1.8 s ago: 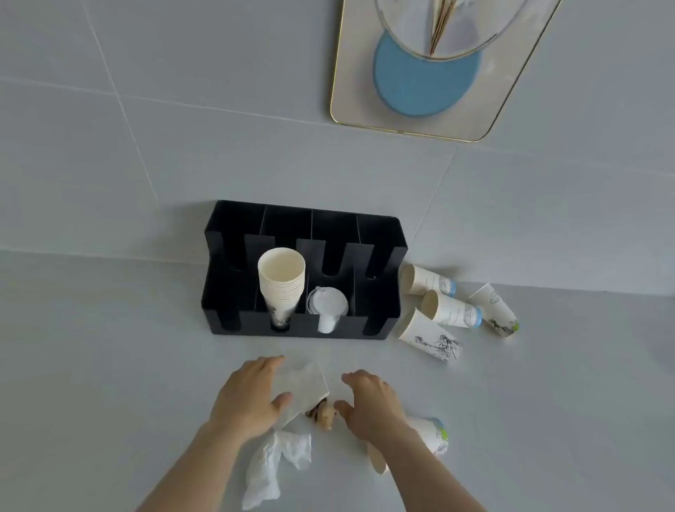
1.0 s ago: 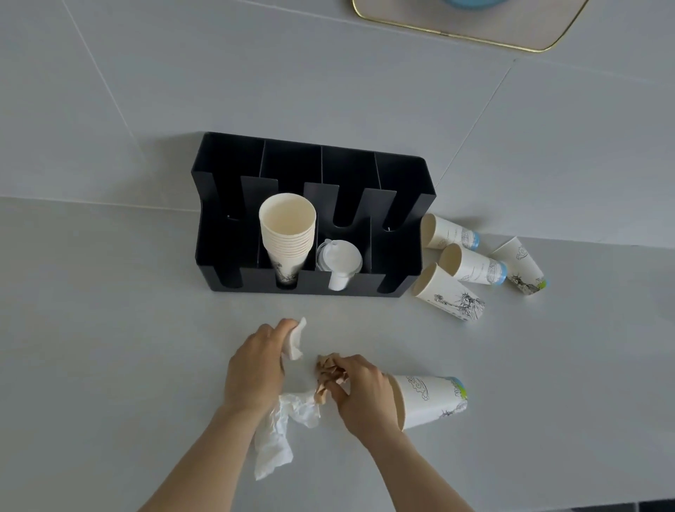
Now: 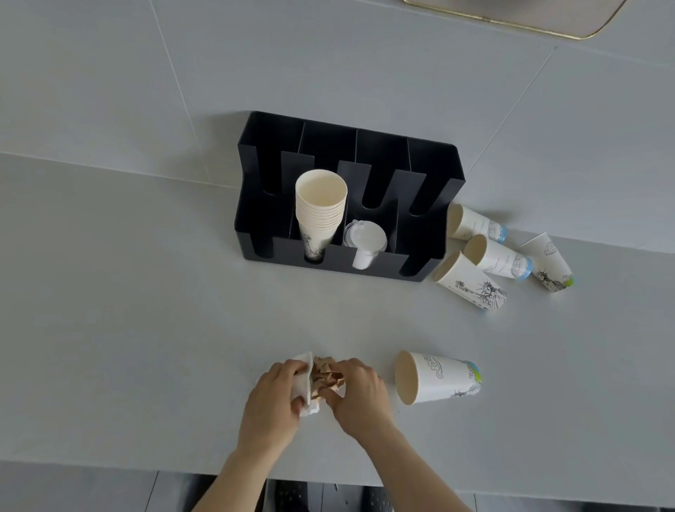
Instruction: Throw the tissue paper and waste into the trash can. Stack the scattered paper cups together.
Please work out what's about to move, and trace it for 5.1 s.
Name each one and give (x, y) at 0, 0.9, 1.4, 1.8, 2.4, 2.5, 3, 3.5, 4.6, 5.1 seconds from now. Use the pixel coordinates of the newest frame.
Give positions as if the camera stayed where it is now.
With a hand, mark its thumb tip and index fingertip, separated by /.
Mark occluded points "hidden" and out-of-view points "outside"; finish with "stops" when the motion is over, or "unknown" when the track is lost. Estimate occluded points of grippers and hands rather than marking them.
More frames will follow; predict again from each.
white tissue sheet: (304, 380) (211, 455) outside outside (224, 480) (224, 480) (224, 480) (224, 480) hidden hidden
crumpled brown paper: (326, 376) (233, 471) outside outside outside outside hidden hidden hidden hidden
paper cup with green and black print: (438, 378) (438, 378) (438, 378) (438, 378) (438, 378) (438, 378) (438, 378) (438, 378) (431, 379) (433, 347)
paper cup with green and black print: (469, 282) (469, 282) (469, 282) (469, 282) (469, 282) (469, 282) (469, 282) (469, 282) (469, 282) (457, 275)
left hand: (303, 398)/(305, 364) (212, 511)/(201, 468) outside outside outside outside outside (131, 475)/(103, 429) (458, 418)/(431, 333) (464, 361)/(449, 308)
right hand: (323, 385)/(328, 364) (236, 491)/(220, 475) outside outside outside/(191, 499) outside/(184, 502) outside (178, 456)/(183, 397) (491, 319)/(496, 291) (471, 290)/(477, 264)

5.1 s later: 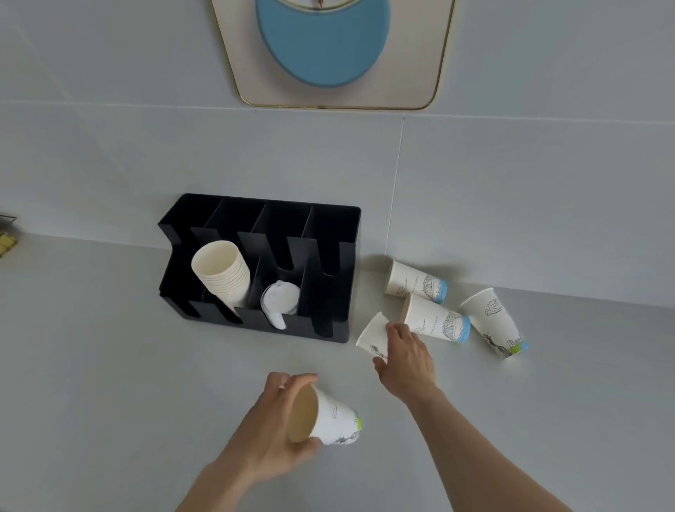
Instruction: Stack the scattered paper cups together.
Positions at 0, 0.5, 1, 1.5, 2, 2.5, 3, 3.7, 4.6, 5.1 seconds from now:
paper cup with green and black print: (325, 418) (317, 396) (333, 401) (324, 415) (316, 417) (329, 403) (334, 400) (345, 398) hidden hidden
paper cup with green and black print: (377, 337) (371, 372) (339, 341) (320, 377) (319, 395) (330, 376) (342, 367) (351, 390) hidden hidden
paper cup with blue base: (435, 320) (435, 320) (435, 320) (435, 320) (435, 320) (435, 320) (432, 326) (358, 341) (358, 371) (359, 371)
paper cup with blue base: (416, 283) (416, 283) (416, 283) (416, 283) (416, 283) (416, 283) (416, 283) (416, 283) (416, 283) (401, 294)
left hand: (318, 440)/(317, 377) (322, 426)/(314, 349) (320, 435)/(312, 354) (317, 438)/(309, 357) (307, 434)/(302, 354) (335, 409)/(321, 342) (358, 391)/(335, 333) (367, 399)/(346, 344) (375, 399)/(348, 335) (376, 399)/(348, 335)
right hand: (375, 356)/(389, 326) (363, 391)/(387, 356) (304, 374)/(339, 321) (285, 409)/(321, 361) (301, 411)/(330, 360) (383, 346)/(400, 324) (405, 335)/(412, 293) (352, 351)/(380, 302) (391, 314)/(403, 293) (398, 308)/(404, 273)

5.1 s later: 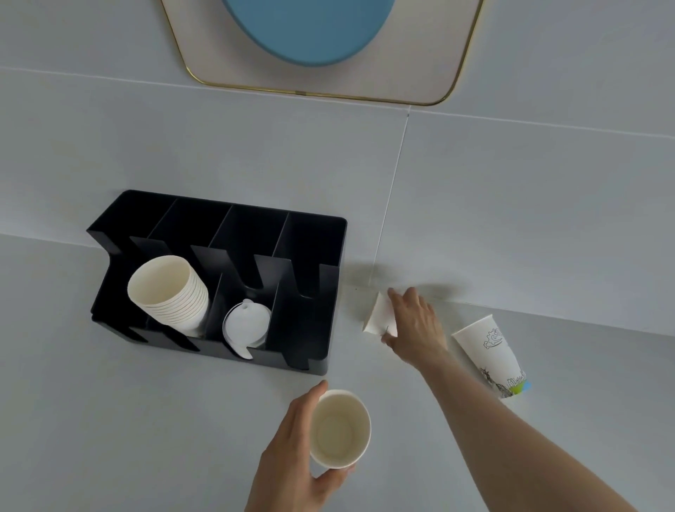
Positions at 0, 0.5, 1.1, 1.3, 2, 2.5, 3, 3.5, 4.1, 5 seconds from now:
paper cup with blue base: (339, 429) (339, 428) (342, 478) hidden hidden hidden hidden hidden hidden hidden
paper cup with blue base: (388, 317) (397, 348) (346, 428) (342, 441) (344, 444) (345, 442) (346, 440) (348, 468) hidden hidden
paper cup with green and black print: (491, 356) (491, 356) (491, 356) (491, 356) (491, 356) (478, 350) (420, 370) (348, 425) (349, 449) (347, 448)
left hand: (359, 473)/(327, 388) (358, 470)/(327, 385) (368, 503)/(330, 407) (363, 500)/(317, 394) (368, 494)/(332, 407) (368, 491)/(330, 401) (374, 489)/(333, 401) (374, 489)/(335, 415) (331, 457)/(328, 425) (318, 447)/(318, 442)
right hand: (385, 336)/(394, 295) (382, 378)/(409, 327) (333, 489)/(367, 399) (329, 498)/(369, 398) (453, 377)/(474, 353) (473, 376)/(499, 363) (407, 405)/(427, 363) (352, 478)/(372, 413) (379, 446)/(386, 405) (381, 446)/(371, 450)

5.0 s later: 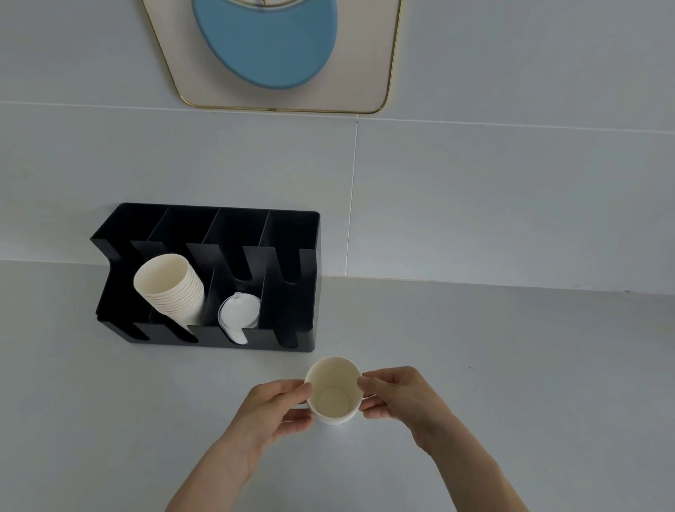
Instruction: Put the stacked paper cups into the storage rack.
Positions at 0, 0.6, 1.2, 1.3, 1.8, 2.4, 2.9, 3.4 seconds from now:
paper cup with green and black print: (334, 390) (210, 351) outside outside outside (50, 238) (81, 252) (88, 254)
left hand: (310, 390)/(310, 391) (226, 341)/(235, 348) (65, 220)/(89, 231) (39, 201)/(59, 211) (47, 205)/(68, 215) (104, 239)/(116, 246) (123, 255)/(131, 259) (125, 257)/(134, 262)
right hand: (361, 384)/(353, 389) (287, 338)/(281, 349) (131, 212)/(146, 230) (102, 191)/(122, 214) (109, 202)/(119, 220) (155, 242)/(162, 255) (172, 263)/(176, 271) (178, 264)/(180, 272)

